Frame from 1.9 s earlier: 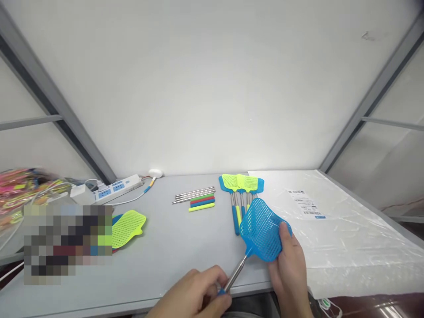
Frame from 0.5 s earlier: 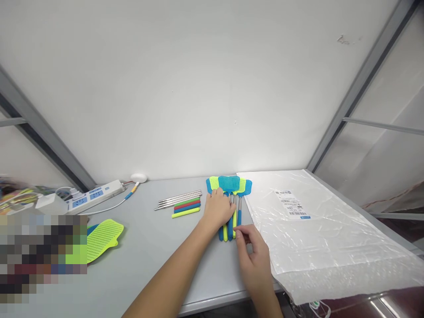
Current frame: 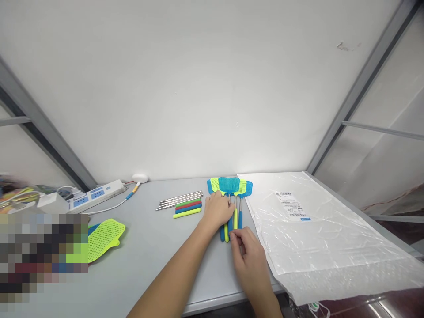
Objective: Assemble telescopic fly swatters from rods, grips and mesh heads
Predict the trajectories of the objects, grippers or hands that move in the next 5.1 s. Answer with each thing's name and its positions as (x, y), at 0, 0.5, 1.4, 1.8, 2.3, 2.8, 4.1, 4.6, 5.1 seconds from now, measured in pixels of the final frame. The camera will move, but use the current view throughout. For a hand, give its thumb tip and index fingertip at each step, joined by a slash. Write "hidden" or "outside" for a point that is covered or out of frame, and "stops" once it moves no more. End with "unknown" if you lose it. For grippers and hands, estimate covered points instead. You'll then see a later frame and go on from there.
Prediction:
neon yellow grip: (187, 213) (188, 219) (190, 229) (169, 219) (172, 220) (175, 218) (178, 226) (178, 232) (194, 246)
telescopic metal rod: hidden hidden hidden (172, 187) (153, 181) (163, 179) (149, 206) (152, 215) (169, 228)
left hand: (230, 202)/(228, 208) (209, 199)/(207, 208) (173, 240)/(173, 236) (160, 222)/(163, 219) (167, 221)/(170, 218) (171, 216)/(178, 217) (173, 229)/(175, 232) (175, 237)/(174, 240) (169, 238)/(176, 234)
right hand: (234, 238)/(229, 239) (231, 240)/(228, 244) (169, 195)/(171, 193) (170, 184)/(172, 185) (150, 175)/(148, 175) (158, 178)/(155, 179) (146, 191)/(147, 204) (150, 197)/(153, 211) (151, 231)/(145, 235)

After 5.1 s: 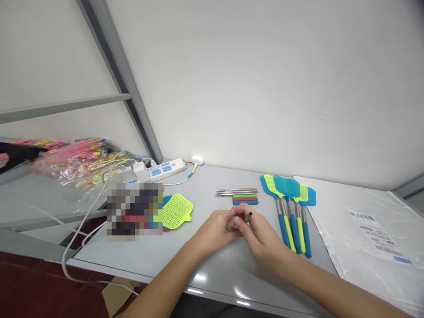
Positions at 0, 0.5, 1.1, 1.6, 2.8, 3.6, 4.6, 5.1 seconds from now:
neon yellow grip: (261, 242) (295, 275) (294, 285) outside hidden hidden (291, 302) (291, 294)
telescopic metal rod: (246, 219) (255, 256) (257, 296) (300, 278) outside outside (255, 280) (260, 280)
neon yellow mesh head: (175, 211) (178, 209) (182, 197) (252, 241) (203, 249) (206, 243) (198, 234) (203, 244)
left hand: (241, 228)/(246, 225) (179, 230)/(179, 215) (172, 220)/(180, 208) (259, 316)/(275, 317) (234, 292)/(243, 273) (237, 282)/(253, 279) (229, 262)/(239, 253) (241, 272)/(245, 264)
right hand: (238, 220)/(230, 222) (267, 272)/(248, 253) (270, 295)/(252, 287) (284, 290)/(284, 294) outside outside (280, 305)/(274, 311) (282, 302)/(272, 284)

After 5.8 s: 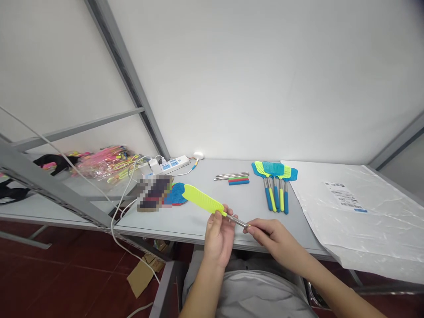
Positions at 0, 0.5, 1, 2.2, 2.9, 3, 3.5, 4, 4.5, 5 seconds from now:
neon yellow grip: (258, 224) (256, 225) hidden hidden hidden hidden (405, 231) outside (413, 218) (377, 215)
telescopic metal rod: (239, 223) (238, 218) (244, 217) (224, 216) (233, 202) (233, 195) (262, 189) (296, 208) (284, 213) (256, 213)
neon yellow mesh head: (203, 200) (202, 202) (215, 205) (144, 203) (132, 171) (128, 160) (160, 152) (176, 194) (169, 205) (150, 205)
left hand: (218, 211)/(222, 211) (222, 210)/(221, 207) (237, 213)/(241, 211) (195, 208)/(203, 211) (210, 188)/(217, 193) (196, 177)/(203, 183) (211, 167)/(217, 170) (245, 200)/(252, 199) (181, 204)/(190, 197) (158, 207)/(166, 198)
right hand: (248, 228)/(249, 241) (250, 225)/(247, 222) (246, 222)/(245, 223) (260, 225)/(260, 229) (277, 215)/(278, 217) (289, 215)/(291, 218) (342, 217)/(343, 219) (306, 209)/(306, 209) (295, 217)/(295, 214) (306, 218)/(304, 214)

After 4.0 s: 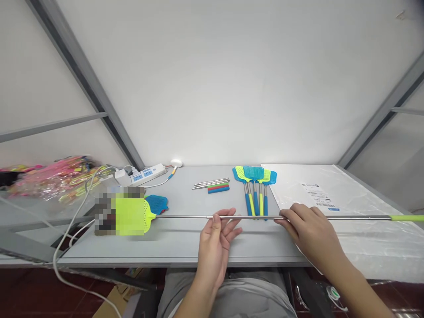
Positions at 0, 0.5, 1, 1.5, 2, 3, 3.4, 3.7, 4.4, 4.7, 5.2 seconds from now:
neon yellow grip: (409, 218) (373, 222) (343, 220) (373, 229) (350, 239) hidden hidden hidden (225, 242) (229, 231) (265, 188)
telescopic metal rod: (272, 217) (259, 224) (232, 226) (262, 226) (258, 231) (205, 224) (210, 222) (201, 226) (201, 230) (206, 219) (261, 178)
neon yellow mesh head: (132, 216) (127, 230) (95, 234) (137, 224) (153, 225) (96, 237) (120, 232) (133, 225) (166, 203) (174, 197) (256, 162)
left hand: (218, 214)/(227, 212) (146, 225)/(158, 216) (116, 231)/(126, 220) (151, 223)/(162, 219) (164, 222)/(174, 211) (115, 231)/(131, 220) (141, 225)/(155, 217) (149, 223)/(168, 215) (179, 212)/(199, 212) (188, 203)/(204, 205) (249, 179)/(254, 188)
right hand: (281, 218)/(283, 216) (273, 227)/(273, 223) (284, 226)/(282, 222) (285, 227)/(284, 221) (274, 234)/(272, 224) (251, 224)/(255, 222) (258, 225)/(267, 225) (235, 231)/(242, 229) (223, 238)/(230, 258) (227, 234)/(233, 246) (266, 190)/(264, 193)

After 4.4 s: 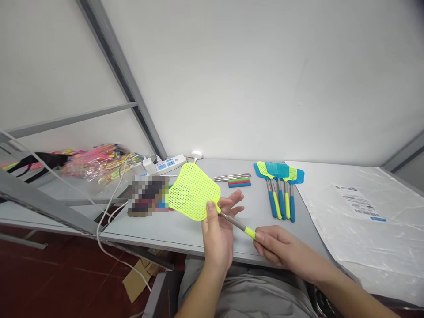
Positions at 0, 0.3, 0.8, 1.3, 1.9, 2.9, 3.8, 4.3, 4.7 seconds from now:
neon yellow grip: (260, 238) (259, 229) (298, 197) (288, 200) (286, 202) stops
telescopic metal rod: (235, 223) (236, 213) (292, 180) (286, 183) (283, 183) (285, 187) stops
neon yellow mesh head: (193, 191) (200, 186) (283, 157) (283, 167) (281, 167) (283, 171) stops
blue grip: (240, 185) (240, 185) (240, 185) (240, 185) (240, 185) (242, 198) (224, 193) (244, 221) (243, 224)
telescopic metal rod: hidden hidden hidden hidden hidden hidden (222, 153) (287, 188) (269, 203)
left hand: (210, 202)/(230, 204) (217, 193)/(232, 196) (280, 174)/(284, 185) (272, 189)/(267, 199) (272, 191)/(267, 200) (230, 197)/(231, 192) (216, 182)/(216, 185) (250, 222)/(254, 224) (248, 226)/(250, 230)
right hand: (254, 233)/(260, 254) (256, 229)/(261, 242) (297, 188)/(293, 191) (288, 187)/(287, 189) (283, 188)/(283, 187) (221, 171)/(223, 176) (220, 156)/(218, 155) (322, 162)/(300, 182) (287, 177)/(276, 199)

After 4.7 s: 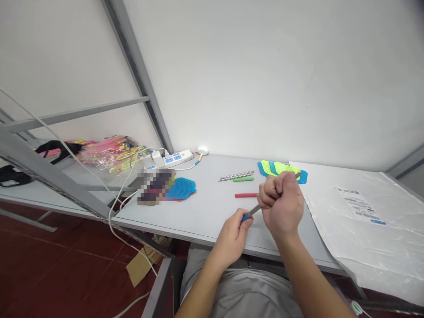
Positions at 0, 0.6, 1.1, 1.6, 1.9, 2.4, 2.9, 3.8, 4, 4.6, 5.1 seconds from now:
blue grip: (245, 218) (258, 223) (258, 222) (258, 224) (256, 223) (263, 212) (269, 212) (261, 220) (261, 220) (279, 211) (262, 224)
telescopic metal rod: (273, 196) (272, 204) (265, 202) (266, 207) (263, 204) (257, 187) (261, 187) (241, 198) (241, 199) (275, 187) (249, 195)
blue mesh head: (180, 188) (180, 188) (180, 188) (180, 188) (180, 188) (180, 188) (180, 188) (183, 189) (185, 188) (255, 200) (232, 204)
red grip: (246, 195) (246, 195) (246, 195) (246, 195) (246, 195) (246, 195) (246, 194) (244, 183) stops
left hand: (250, 218)/(252, 223) (263, 222)/(267, 221) (258, 224)/(266, 220) (258, 225)/(267, 224) (258, 224)/(266, 211) (259, 228)/(261, 233) (243, 195)/(241, 196) (186, 200)/(190, 194) (185, 196)/(192, 193) (256, 223)/(269, 218) (239, 209)/(243, 205)
right hand: (291, 173)/(280, 193) (273, 192)/(272, 211) (263, 193)/(264, 209) (264, 198)/(263, 214) (256, 201)/(254, 210) (256, 209)/(253, 207) (267, 213)/(265, 205) (255, 218)/(253, 213) (254, 219)/(254, 214) (274, 212)/(274, 218) (256, 221)/(251, 220)

